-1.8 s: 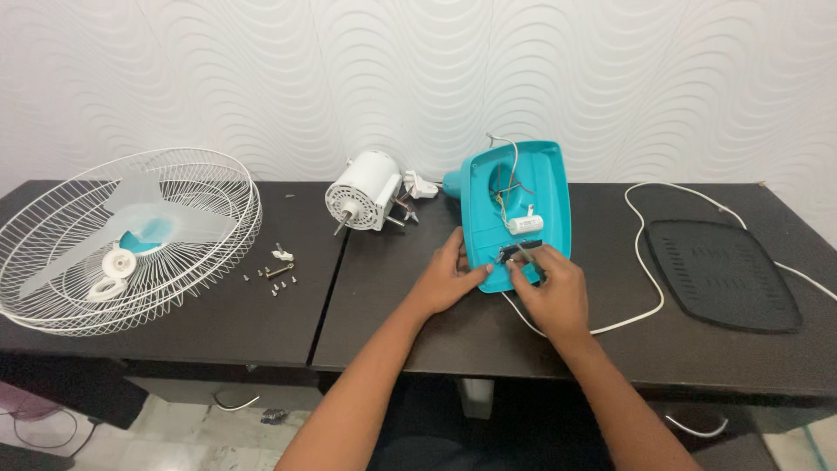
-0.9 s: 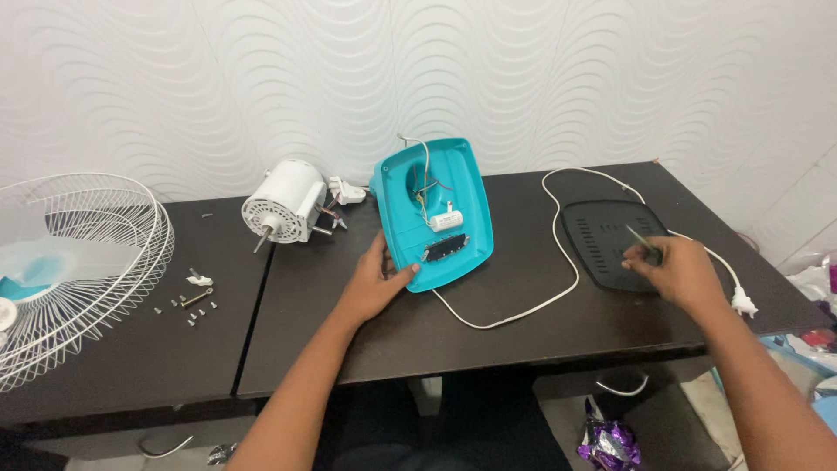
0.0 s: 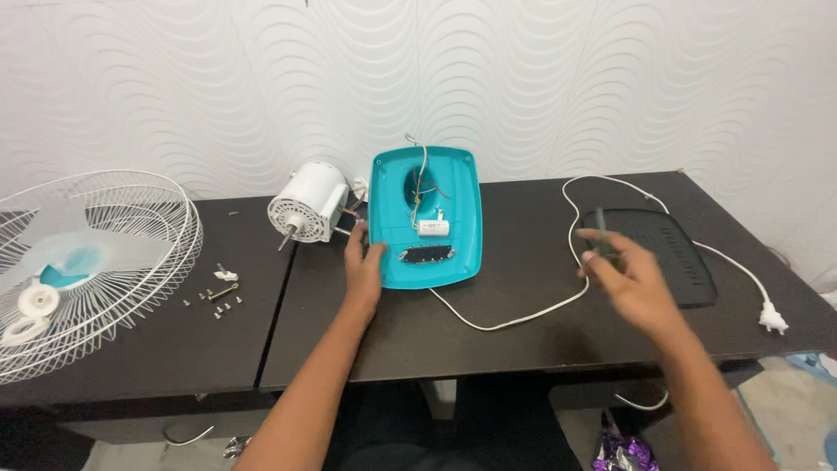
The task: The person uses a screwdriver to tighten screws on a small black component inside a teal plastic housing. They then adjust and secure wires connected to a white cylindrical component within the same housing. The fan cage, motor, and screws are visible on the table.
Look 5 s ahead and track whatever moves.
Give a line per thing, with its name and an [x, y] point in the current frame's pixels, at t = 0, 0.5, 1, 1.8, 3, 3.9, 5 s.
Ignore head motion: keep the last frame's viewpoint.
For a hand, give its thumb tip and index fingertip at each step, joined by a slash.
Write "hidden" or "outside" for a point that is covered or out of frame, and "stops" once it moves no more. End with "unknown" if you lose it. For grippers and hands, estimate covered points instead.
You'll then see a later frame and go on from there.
teal plastic fan base housing: [425, 216] [430, 214] [432, 216] [444, 224] [435, 217] stops
green-handled screwdriver: [603, 238] [493, 266] [490, 269] [467, 282] [494, 271] [476, 257] [497, 269]
left hand: [383, 241]/[376, 222] [414, 250]/[395, 228] [419, 256]/[399, 225] [428, 265]/[412, 231] [423, 257]/[403, 230] [425, 263]/[406, 231] [425, 259]/[403, 224]
right hand: [588, 258]/[579, 238] [482, 270]/[481, 258] [481, 268]/[482, 259] [484, 284]/[473, 273] [486, 269]/[487, 264] [498, 280]/[479, 255] [488, 268]/[491, 254]

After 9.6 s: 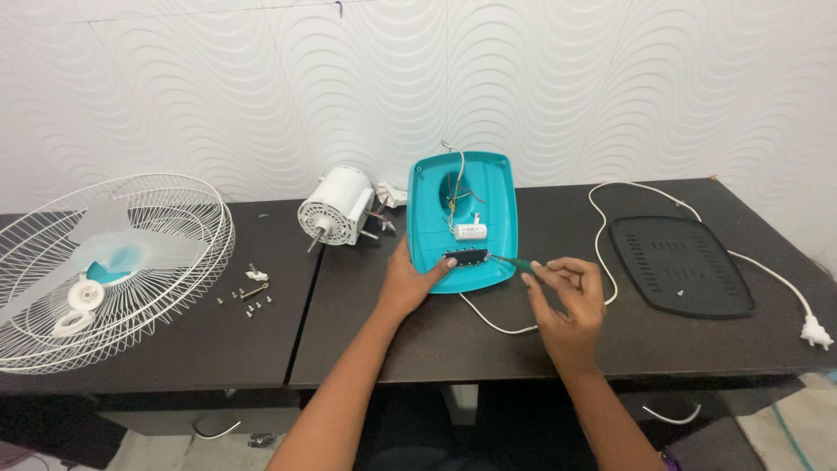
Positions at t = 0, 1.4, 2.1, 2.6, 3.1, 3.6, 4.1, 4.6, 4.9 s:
green-handled screwdriver: [519, 264] [518, 264] [518, 263] [518, 264] [518, 266] [522, 283] [520, 270] [526, 267] [523, 274]
right hand: [529, 277]/[536, 266] [531, 275]/[532, 265] [531, 276]/[536, 265] [531, 277]/[532, 265] [532, 280]/[535, 262] [512, 286]/[515, 272] [512, 271]/[511, 267] [515, 265]/[515, 252] [513, 271]/[515, 262]

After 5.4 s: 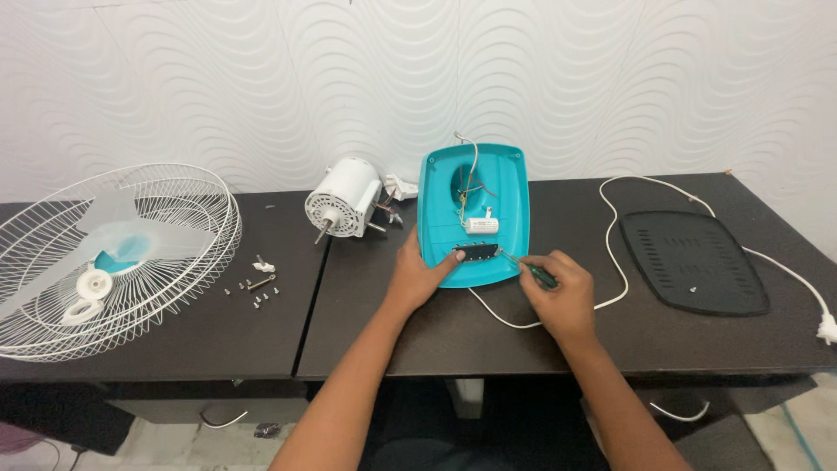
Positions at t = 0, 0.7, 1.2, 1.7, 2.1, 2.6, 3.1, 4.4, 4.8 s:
green-handled screwdriver: [532, 270] [523, 261] [519, 259] [516, 257] [517, 256] [518, 257] [516, 256] [515, 248] [520, 253]
right hand: [523, 268]/[524, 257] [521, 263]/[527, 261] [518, 262]/[520, 254] [516, 262]/[520, 257] [515, 260]/[534, 270] [518, 264]/[529, 266] [526, 267]/[519, 254] [498, 255]/[511, 257] [504, 260]/[514, 254]

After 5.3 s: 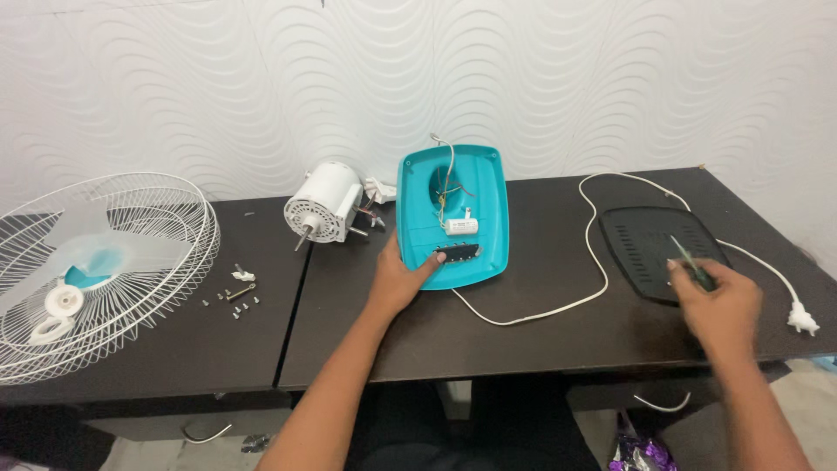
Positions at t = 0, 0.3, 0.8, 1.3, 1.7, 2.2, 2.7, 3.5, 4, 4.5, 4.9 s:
teal plastic fan base housing: [452, 216] [450, 218] [450, 218] [450, 219] [451, 219] [440, 225] [443, 227] [443, 227] [440, 226] stops
green-handled screwdriver: [694, 266] [697, 287] [708, 278] [591, 230] [513, 210] [502, 232] [495, 245] [480, 226] [471, 222] [467, 224] [477, 228]
small silver screw: [670, 264] [686, 289] [674, 289] stops
left hand: [442, 256]/[419, 223] [438, 257]/[417, 226] [440, 257]/[417, 227] [423, 236]/[397, 212] [411, 243]/[383, 197] [437, 251]/[426, 226] [441, 251]/[427, 225] [439, 256]/[433, 232] [437, 252]/[434, 232] stops
right hand: [673, 266]/[683, 265] [688, 292]/[699, 286] [690, 282]/[706, 274] [607, 243]/[589, 231] [501, 213]/[504, 206] [497, 234]/[499, 225] [491, 243]/[485, 234] [477, 226]/[483, 224] [475, 228]/[479, 228] [476, 240]/[475, 229] [475, 231]/[480, 232]

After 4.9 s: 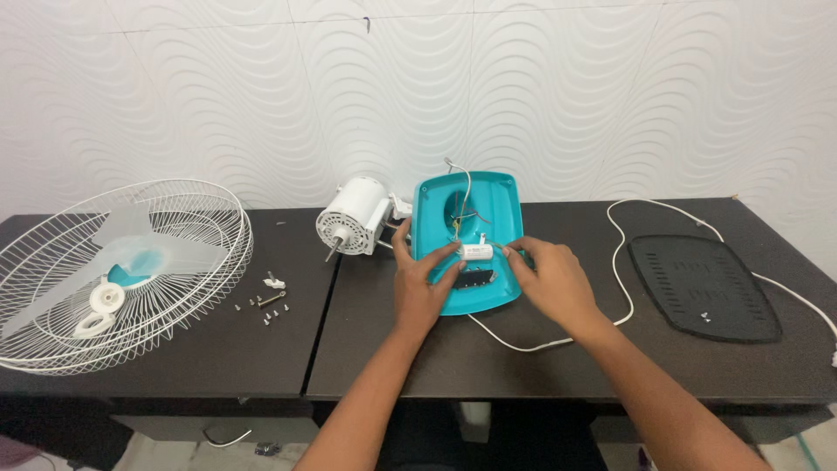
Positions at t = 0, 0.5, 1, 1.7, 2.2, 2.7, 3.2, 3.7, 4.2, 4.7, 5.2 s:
green-handled screwdriver: [507, 247] [508, 244] [508, 243] [497, 239] [493, 238] [490, 236] [490, 236] [488, 238] [486, 235] [491, 235] [493, 239]
right hand: [506, 250]/[510, 251] [505, 246]/[509, 245] [505, 245]/[510, 245] [498, 243]/[503, 241] [507, 251]/[509, 250] [509, 254]/[500, 234] [513, 248]/[501, 234] [500, 252]/[506, 242] [506, 250]/[496, 238] [512, 246]/[506, 241] [496, 243]/[511, 244]

